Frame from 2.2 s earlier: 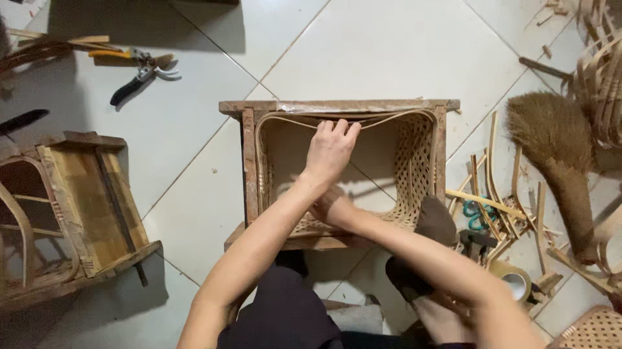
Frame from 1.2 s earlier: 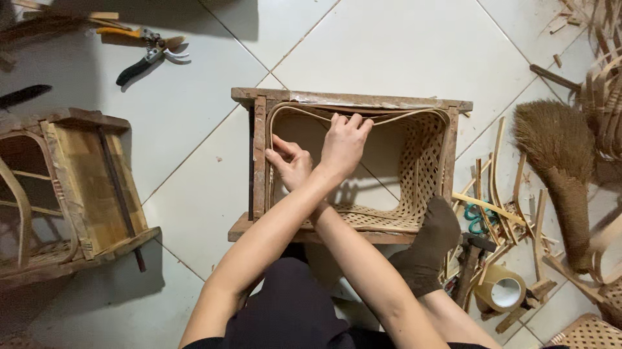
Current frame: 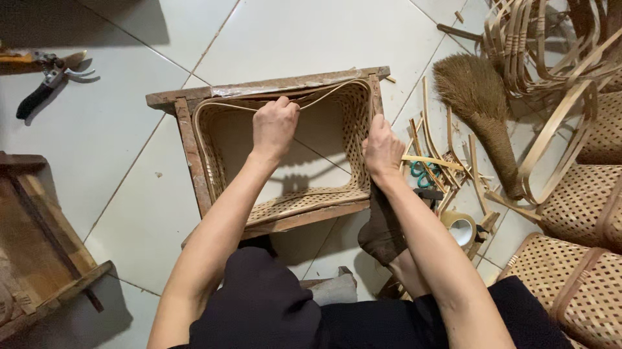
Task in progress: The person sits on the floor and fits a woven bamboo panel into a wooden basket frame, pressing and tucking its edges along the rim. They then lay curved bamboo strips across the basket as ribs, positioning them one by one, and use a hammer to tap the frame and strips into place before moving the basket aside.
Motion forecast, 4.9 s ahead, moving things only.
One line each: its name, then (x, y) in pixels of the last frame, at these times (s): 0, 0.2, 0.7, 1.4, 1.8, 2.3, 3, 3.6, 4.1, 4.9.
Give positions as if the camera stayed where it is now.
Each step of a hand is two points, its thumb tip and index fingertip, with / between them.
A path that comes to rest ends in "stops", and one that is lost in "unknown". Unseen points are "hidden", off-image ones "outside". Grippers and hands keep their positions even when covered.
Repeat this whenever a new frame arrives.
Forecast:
wooden basket mold frame: (282, 151) (282, 151) (282, 151) (281, 159) (290, 149) (290, 136) (288, 132) (313, 137) (301, 155) (312, 140)
woven bamboo basket panel with rim: (285, 152) (283, 154) (278, 154) (287, 148) (285, 155) (291, 158) (293, 157) (282, 161) (272, 167) (288, 164)
wooden-handled knife: hidden hidden hidden hidden hidden hidden hidden (385, 132) (381, 167) (399, 80)
left hand: (295, 110)/(293, 115) (294, 118)/(291, 124) (289, 120)/(287, 125) (297, 113)/(289, 111) (290, 119)/(284, 106) (311, 120)/(283, 83) (310, 112)/(288, 84) (282, 111)/(282, 100) (246, 113)/(246, 107) (264, 104)/(261, 101)
right hand: (373, 134)/(377, 128) (375, 126)/(374, 127) (369, 123)/(370, 124) (418, 191)/(395, 179) (362, 213)/(367, 194) (286, 223)/(294, 213) (282, 211)/(291, 204) (369, 152)/(367, 146) (375, 163)/(385, 146) (358, 91)/(352, 87)

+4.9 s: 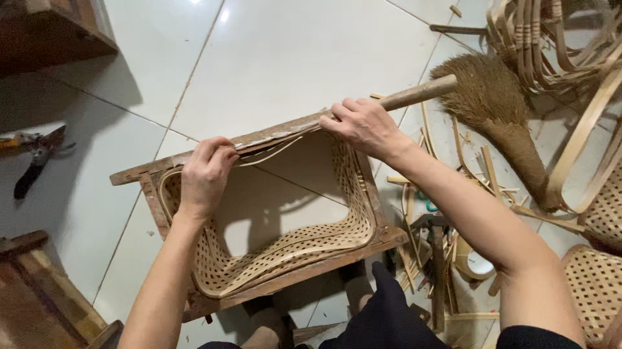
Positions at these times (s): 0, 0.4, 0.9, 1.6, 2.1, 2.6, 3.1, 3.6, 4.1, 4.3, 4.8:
wooden basket mold frame: (267, 213) (264, 211) (265, 211) (265, 209) (272, 202) (279, 193) (280, 190) (281, 189) (279, 182) (270, 189) (272, 198)
woven bamboo basket panel with rim: (269, 213) (267, 210) (268, 210) (268, 209) (275, 203) (281, 194) (282, 191) (282, 188) (280, 181) (271, 190) (272, 200)
wooden-handled knife: (381, 105) (369, 84) (363, 76) (401, 92) (417, 59) (277, 100) (386, 135) hidden hidden hidden (380, 162)
left hand: (235, 155)/(231, 152) (237, 154)/(231, 151) (236, 156)/(229, 151) (236, 154)/(229, 151) (196, 158)/(187, 151) (175, 181)/(154, 171) (181, 203)/(165, 179) (205, 242)/(174, 205) (206, 240)/(178, 208) (206, 243)/(167, 214) (292, 140)/(264, 115)
right hand: (337, 123)/(329, 119) (318, 121)/(334, 112) (316, 117)/(329, 110) (343, 118)/(362, 113) (346, 98)/(359, 94) (259, 82)/(249, 77) (376, 118)/(378, 120) (214, 206)/(212, 199) (194, 222)/(204, 214) (237, 211)/(234, 206) (300, 244)/(299, 238)

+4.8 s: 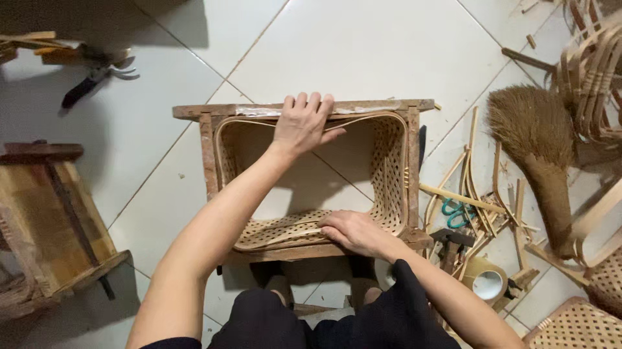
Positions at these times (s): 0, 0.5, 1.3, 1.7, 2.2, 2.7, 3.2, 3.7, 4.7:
wooden basket mold frame: (311, 179) (308, 180) (296, 188) (279, 154) (284, 131) (298, 147) (292, 200) (290, 189) (293, 187)
woven bamboo basket panel with rim: (311, 181) (308, 182) (297, 188) (279, 154) (284, 130) (298, 147) (294, 201) (292, 190) (293, 187)
long wide bamboo strip: hidden hidden (474, 157) (470, 163) (605, 180) outside (336, 165) (350, 165) (315, 162)
left hand: (343, 129)/(323, 98) (342, 206)/(336, 155) (317, 264)/(333, 233) (276, 235)/(303, 201) (332, 220)/(341, 193) (351, 254)/(340, 237) (378, 219)/(374, 214) (383, 215)/(382, 211) (365, 204)/(350, 177)
right hand: (324, 230)/(322, 225) (376, 214)/(371, 205) (478, 160)/(477, 154) (468, 181)/(477, 173) (589, 171)/(603, 159) (601, 193)/(581, 171) (315, 161)/(322, 157) (321, 128)/(330, 119) (283, 126)/(285, 125)

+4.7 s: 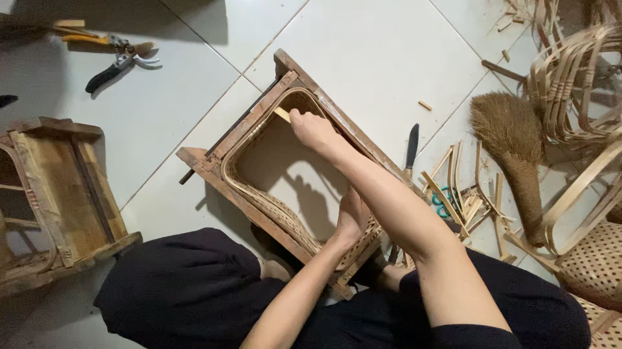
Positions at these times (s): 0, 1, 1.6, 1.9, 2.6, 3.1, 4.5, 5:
wooden basket mold frame: (301, 176) (285, 179) (295, 177) (303, 176) (305, 172) (316, 171) hidden hidden
woven bamboo basket panel with rim: (301, 176) (287, 181) (296, 178) (304, 177) (306, 173) (316, 171) hidden hidden
long thin bamboo strip: hidden (443, 185) (478, 138) (355, 175) (319, 177) (304, 176) (330, 98) (330, 98)
left hand: (367, 192)/(353, 168) (362, 240)/(356, 231) (354, 238)/(355, 224) (366, 234)/(367, 220) (360, 228)/(359, 217) (346, 213)/(339, 199) unknown
right hand: (295, 120)/(296, 119) (441, 156)/(444, 155) (492, 45)/(480, 74) (325, 134)/(326, 133) (291, 146)/(298, 137) (276, 150)/(274, 141) (327, 263)/(324, 237) (377, 180)/(371, 160)

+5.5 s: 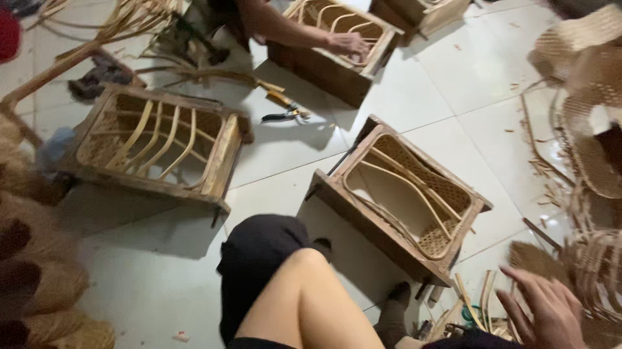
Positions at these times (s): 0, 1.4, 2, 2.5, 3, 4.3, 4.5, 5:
wooden basket mold frame: (403, 199) (403, 210) (406, 205) (395, 226) (395, 229) (413, 218) stops
woven bamboo basket panel with rim: (407, 197) (403, 210) (406, 205) (395, 226) (395, 230) (412, 219) stops
short curved bamboo strip: (469, 302) (469, 302) (469, 302) (469, 302) (478, 341) (429, 261) (432, 258) (433, 254)
left hand: outside (323, 207)/(327, 207) (364, 265)/(385, 244) (372, 301)/(389, 277) (374, 300)/(390, 278) (406, 274)/(407, 258) (416, 218)/(425, 205) (419, 209)/(422, 204)
right hand: (495, 286)/(502, 263) (384, 236)/(378, 233) (433, 290)/(429, 281) (430, 308)/(425, 299) (452, 290)/(457, 297) (447, 221)/(440, 226) (443, 216)/(441, 223) (434, 213)/(437, 218)

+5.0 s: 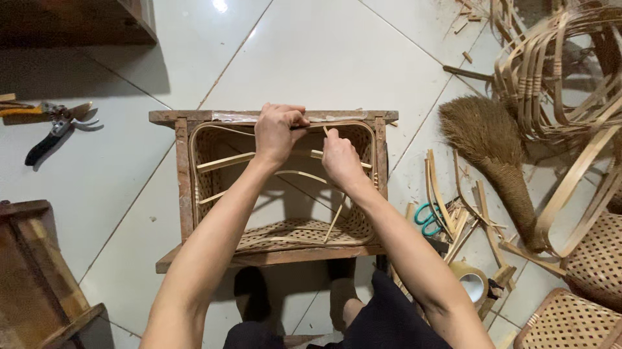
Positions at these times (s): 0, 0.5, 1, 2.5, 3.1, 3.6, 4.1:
short curved bamboo strip: (437, 189) (437, 189) (428, 180) (320, 190) (316, 187) stops
left hand: (304, 131)/(303, 125) (299, 186)/(297, 169) (289, 269)/(283, 240) (292, 131)/(290, 123) (279, 131)/(276, 121) (258, 135)/(254, 124) (257, 193)/(258, 174)
right hand: (322, 131)/(329, 134) (348, 139)/(350, 131) (422, 166)/(430, 159) (305, 133)/(311, 132) (297, 139)/(306, 128) (262, 132)/(258, 94) (271, 190)/(264, 163)

